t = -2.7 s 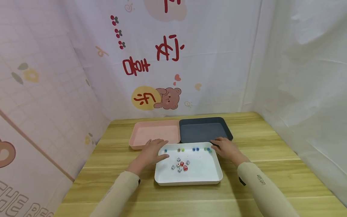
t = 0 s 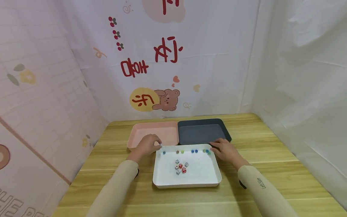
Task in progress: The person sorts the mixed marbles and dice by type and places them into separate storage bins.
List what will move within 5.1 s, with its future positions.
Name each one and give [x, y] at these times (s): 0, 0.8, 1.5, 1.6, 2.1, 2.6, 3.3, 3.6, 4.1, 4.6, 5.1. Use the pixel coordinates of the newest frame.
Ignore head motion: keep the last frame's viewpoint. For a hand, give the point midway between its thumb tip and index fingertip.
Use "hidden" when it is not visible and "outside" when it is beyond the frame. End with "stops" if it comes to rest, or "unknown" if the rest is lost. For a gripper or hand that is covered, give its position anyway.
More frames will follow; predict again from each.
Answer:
white die: [160, 145] [159, 135] [162, 141] stops
white die: [177, 162] [177, 162] [177, 162] [177, 162] [177, 162] [177, 162] [177, 162] [177, 162] [177, 161] [173, 151] [163, 142]
left hand: [162, 147] [159, 137] [157, 135] [156, 134] [156, 135] [161, 140] [174, 157] [177, 161] [177, 163] [173, 153] [163, 144]

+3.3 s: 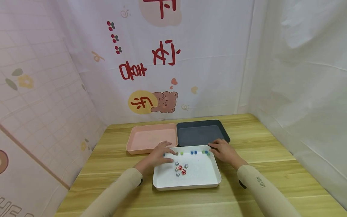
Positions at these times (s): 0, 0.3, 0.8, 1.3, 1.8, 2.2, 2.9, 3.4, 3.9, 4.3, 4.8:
white die: [177, 163] [177, 163] [177, 163] [173, 153] [162, 144] [157, 141] [153, 138] [154, 139] hidden hidden hidden
left hand: [174, 159] [177, 163] [177, 165] [173, 155] [162, 146] [157, 144] [152, 140] [154, 141] [156, 140] stops

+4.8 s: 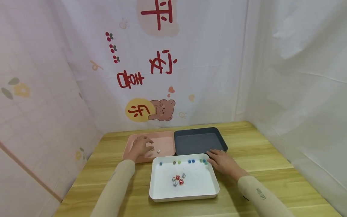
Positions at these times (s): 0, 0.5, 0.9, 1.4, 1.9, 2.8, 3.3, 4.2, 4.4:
white die with red pip: [173, 178] [173, 178] [173, 178] [173, 178] [173, 178] [174, 178] [170, 166] [150, 148] [148, 148]
left hand: [153, 147] [154, 148] [156, 150] [164, 159] [172, 174] [174, 180] [170, 169] [150, 150] [147, 150]

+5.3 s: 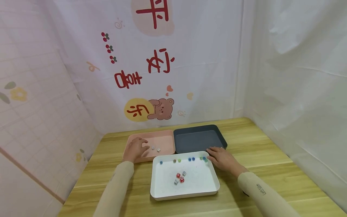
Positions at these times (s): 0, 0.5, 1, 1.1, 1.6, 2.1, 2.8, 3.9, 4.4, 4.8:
teal glass marble: [161, 162] [161, 162] [161, 162] [161, 162] [161, 162] [161, 162] [161, 162] [162, 158] [179, 141] [195, 136]
left hand: [148, 146] [145, 145] [141, 147] [142, 150] [149, 159] [151, 163] [152, 164] unknown
right hand: [209, 155] [209, 155] [209, 155] [208, 155] [201, 147] [178, 150] [164, 164] [164, 162] [180, 143] [197, 137]

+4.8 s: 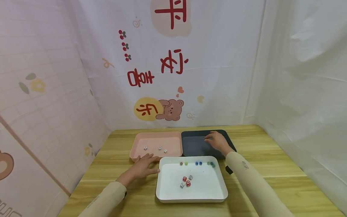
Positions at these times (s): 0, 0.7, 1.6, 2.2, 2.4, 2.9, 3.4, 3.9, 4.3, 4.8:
right hand: [206, 141] [209, 146] [209, 144] [208, 146] [209, 148] [205, 160] [203, 165] [202, 166] [202, 168] [203, 160]

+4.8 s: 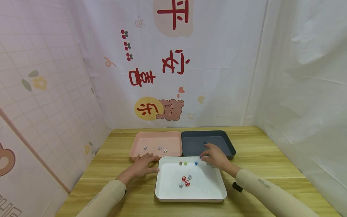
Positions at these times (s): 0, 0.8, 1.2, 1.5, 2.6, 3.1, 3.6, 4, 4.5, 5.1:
blue glass marble: [201, 159] [208, 147] [210, 147] [208, 147] [202, 141] stops
right hand: [202, 160] [209, 148] [211, 148] [209, 148] [210, 146] [208, 148] [207, 152] [208, 160] [209, 164] [210, 167]

